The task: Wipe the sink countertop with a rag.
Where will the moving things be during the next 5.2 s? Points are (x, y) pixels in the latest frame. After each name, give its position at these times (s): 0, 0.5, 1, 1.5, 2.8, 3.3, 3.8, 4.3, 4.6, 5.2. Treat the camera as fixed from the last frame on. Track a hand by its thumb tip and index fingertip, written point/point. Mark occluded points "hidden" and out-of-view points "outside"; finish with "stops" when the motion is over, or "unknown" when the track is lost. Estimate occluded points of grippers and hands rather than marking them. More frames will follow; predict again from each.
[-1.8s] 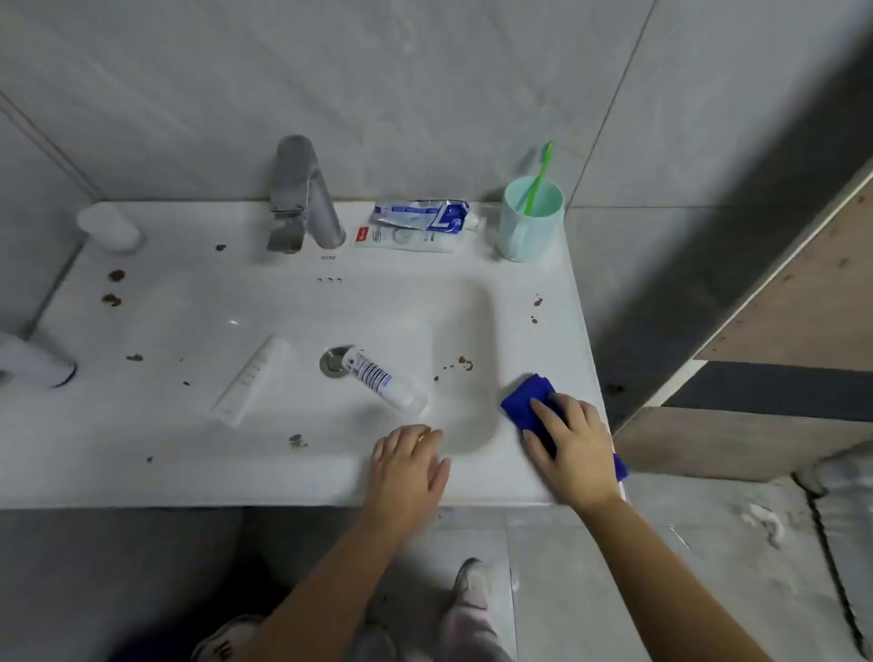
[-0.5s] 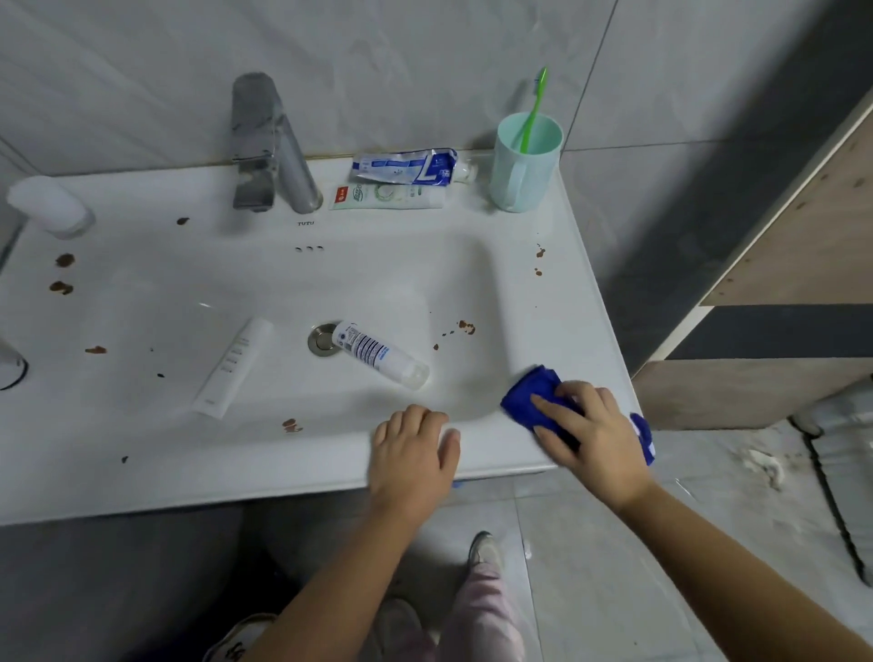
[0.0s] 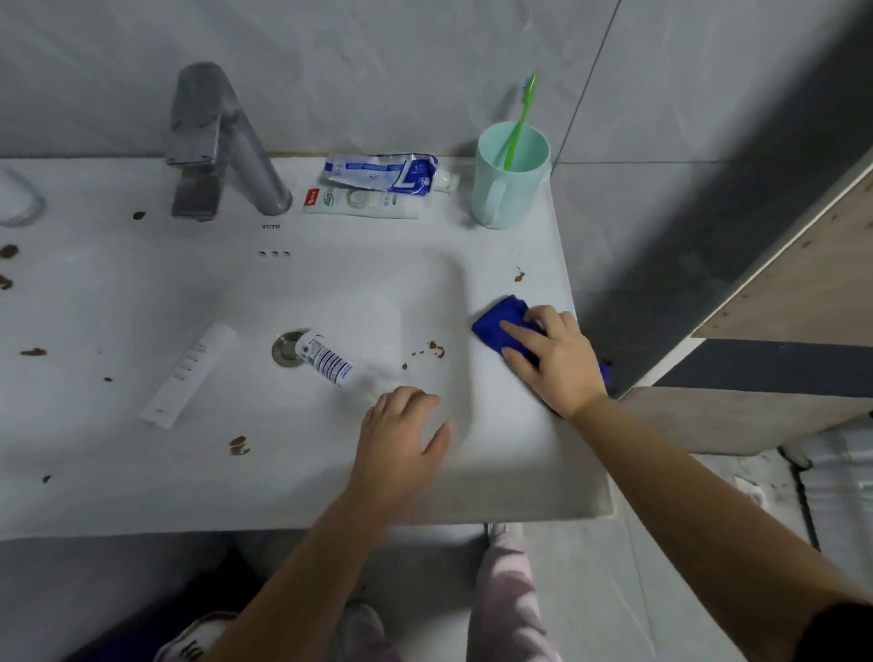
blue rag: (510, 328) (528, 347) (518, 322) (494, 282) (506, 402) (505, 299) (513, 297) (499, 299) (387, 328) (129, 382)
mint cup with green toothbrush: (509, 176) (509, 176) (509, 176) (509, 176) (509, 176) (509, 176) (510, 175) (410, 244) (212, 373) outside
left hand: (444, 421)/(432, 406) (489, 382)/(464, 353) (499, 372)/(475, 334) (452, 422)/(433, 414) (435, 473)/(411, 466) (468, 292)/(447, 271) (491, 211)/(481, 216) (399, 311)/(386, 314) (234, 434)/(224, 444) outside
right hand: (509, 350)/(509, 326) (536, 366)/(527, 346) (528, 334)/(518, 320) (494, 304)/(492, 283) (514, 425)/(508, 398) (517, 327)/(512, 301) (514, 328)/(518, 298) (500, 315)/(495, 284) (396, 350)/(380, 314) (125, 398)/(115, 359)

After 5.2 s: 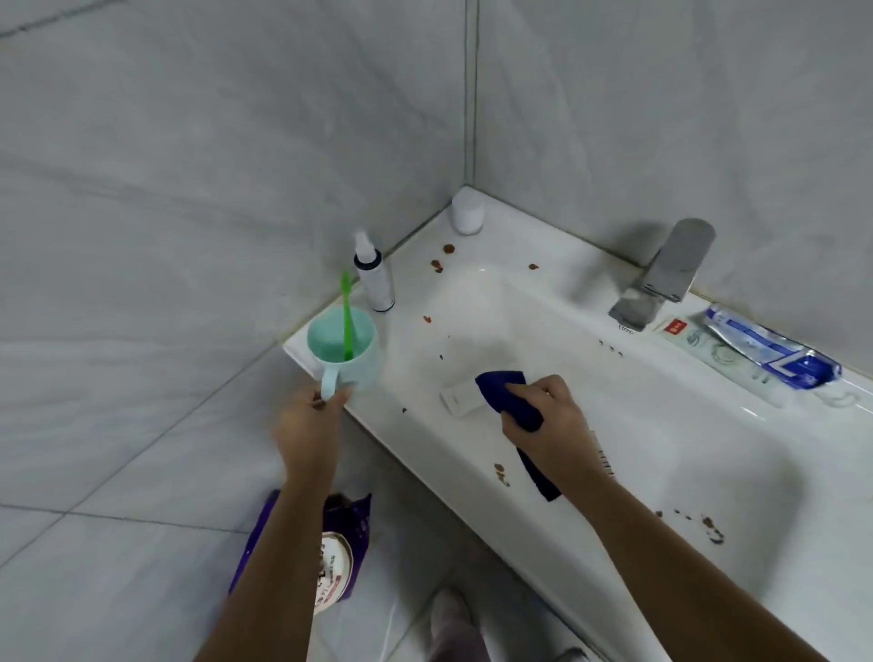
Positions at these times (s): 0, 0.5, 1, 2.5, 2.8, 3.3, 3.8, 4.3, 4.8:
blue rag: (510, 403) (495, 397) (723, 540) outside outside outside outside (809, 512) (781, 654)
mint cup with green toothbrush: (344, 348) (339, 325) stops
left hand: (346, 383)/(338, 400) (331, 361)/(316, 357) (614, 489)/(603, 465) (828, 519)/(802, 453) (822, 519)/(795, 454) (825, 517)/(800, 453) (800, 498)/(776, 454) (751, 552)/(747, 532) (680, 652)/(649, 616)
right hand: (504, 412)/(510, 381) (491, 404)/(497, 377) (705, 548)/(724, 521) outside outside outside outside (804, 531)/(798, 509) outside/(764, 644)

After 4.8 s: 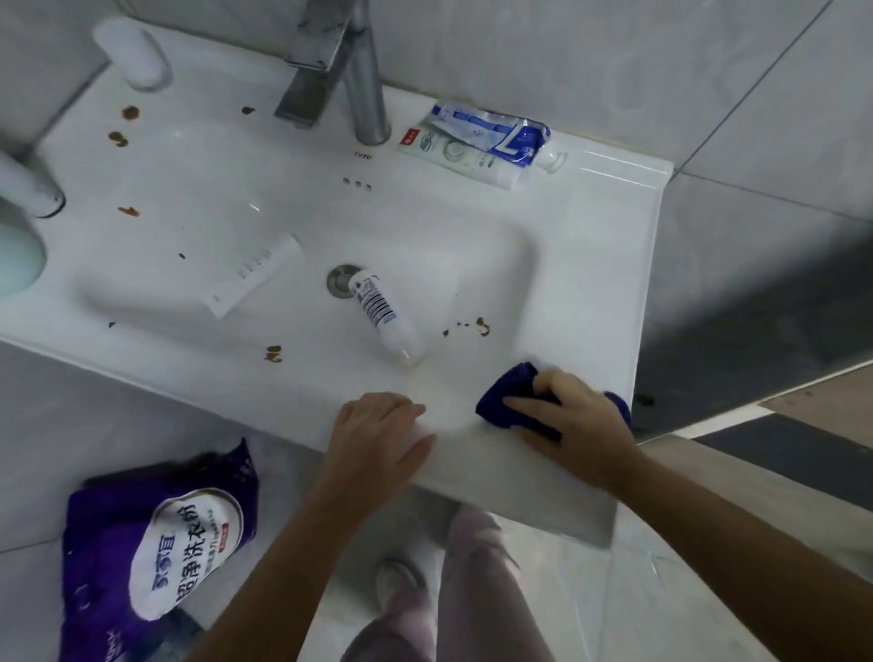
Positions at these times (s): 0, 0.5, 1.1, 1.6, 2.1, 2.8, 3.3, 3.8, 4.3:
blue rag: (518, 399) (557, 406) (554, 372) (599, 187) (650, 171) (644, 168) (578, 184) (568, 245) (586, 231)
left hand: (429, 435)/(416, 419) (420, 461)/(414, 428) (464, 415)/(455, 397) (551, 267)/(538, 221) (570, 255)/(547, 221) (571, 244)/(551, 212) (509, 260)/(497, 235) (468, 203)/(470, 174) (468, 179)/(484, 150)
right hand: (517, 421)/(509, 397) (541, 425)/(554, 400) (550, 393)/(557, 366) (592, 196)/(598, 179) (641, 183)/(654, 169) (636, 180)/(648, 162) (571, 201)/(574, 183) (556, 262)/(567, 241) (576, 232)/(591, 214)

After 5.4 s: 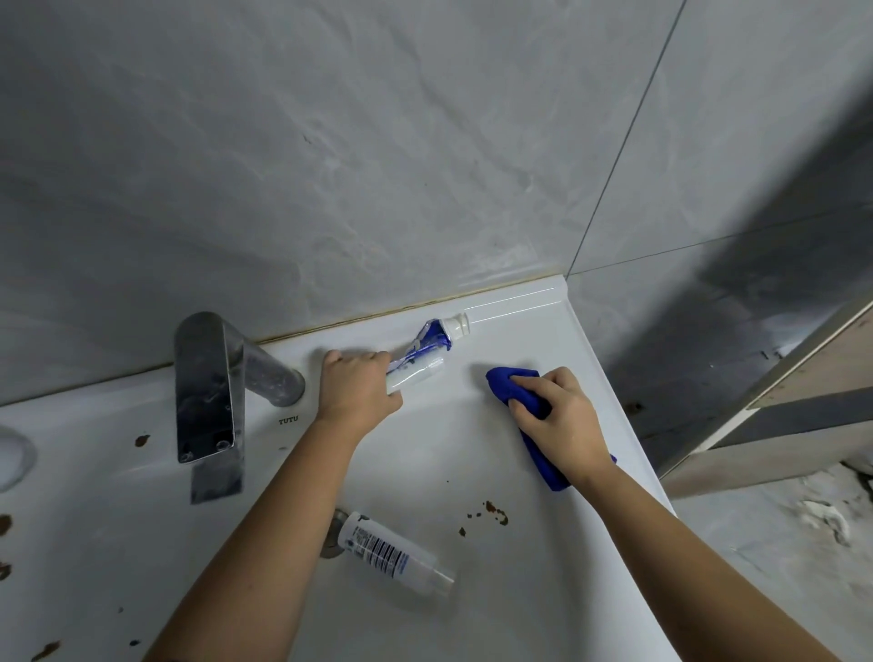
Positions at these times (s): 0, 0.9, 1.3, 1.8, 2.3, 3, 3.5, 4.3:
blue rag: (521, 394) (443, 335) (359, 352) (339, 393) (384, 398) (342, 399) (394, 324) (325, 385)
pair of toothpaste tubes: (412, 358) (350, 411) (333, 459) (302, 520) (285, 532) (311, 521) (333, 503) (313, 507)
left hand: (392, 385)/(383, 371) (364, 449)/(346, 461) (349, 495)/(329, 505) (315, 555)/(292, 563) (296, 567)/(276, 575) (321, 557)/(300, 562) (344, 543)/(324, 546) (330, 546)/(308, 557)
right hand: (512, 399)/(511, 374) (443, 350)/(441, 328) (363, 370)/(353, 347) (347, 408)/(332, 389) (396, 411)/(370, 398) (354, 415)/(333, 396) (395, 338)/(389, 317) (336, 403)/(318, 384)

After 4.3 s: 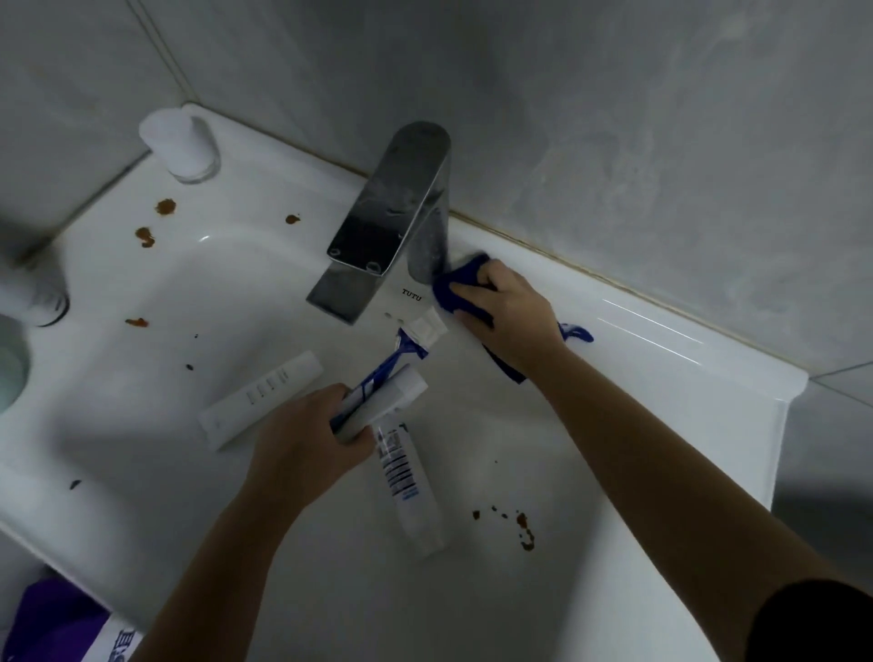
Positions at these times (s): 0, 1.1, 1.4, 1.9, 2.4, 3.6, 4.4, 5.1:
blue rag: (467, 289) (736, 404) (768, 525) (715, 479) (676, 484) outside (153, 502) (16, 465)
pair of toothpaste tubes: (383, 386) (578, 332) (635, 346) (609, 355) (601, 334) stops
left hand: (372, 431)/(352, 424) (554, 355)/(555, 330) (583, 367)/(609, 340) (579, 390)/(600, 316) (469, 582)/(455, 530) outside (55, 595)/(43, 542) outside
right hand: (464, 314)/(460, 284) (726, 412)/(747, 392) (750, 529)/(780, 511) (694, 498)/(713, 474) (662, 506)/(670, 474) outside (129, 488)/(153, 460) outside/(21, 446)

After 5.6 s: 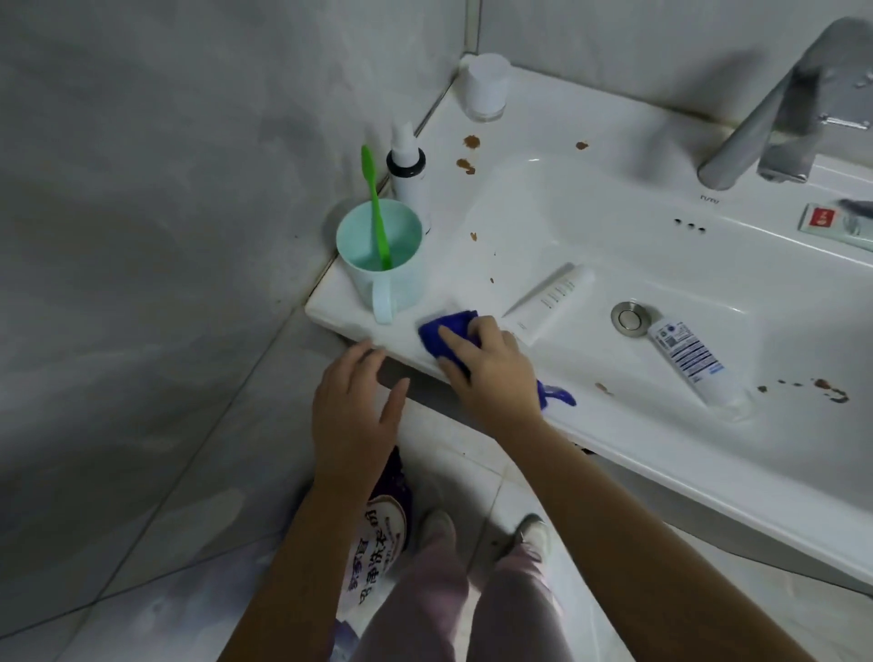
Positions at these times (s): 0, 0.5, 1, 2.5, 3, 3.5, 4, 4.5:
blue rag: (452, 340) (508, 359) (754, 481) outside (853, 291) (614, 242) (780, 262) outside
mint cup with green toothbrush: (382, 255) (381, 257) (545, 290) outside stops
white spray bottle with black collar: (408, 175) (408, 175) (408, 175) (408, 175) (408, 175) (401, 188) (584, 151) outside
left hand: (402, 374)/(378, 348) (394, 319)/(381, 318) (540, 370)/(538, 360) outside (562, 253)/(540, 228) (428, 182)/(386, 153) (631, 139)/(611, 83) outside
right hand: (447, 354)/(450, 324) (498, 370)/(508, 342) (729, 503)/(755, 473) outside (838, 289)/(853, 242) (602, 232)/(612, 202) (766, 259)/(784, 221) outside

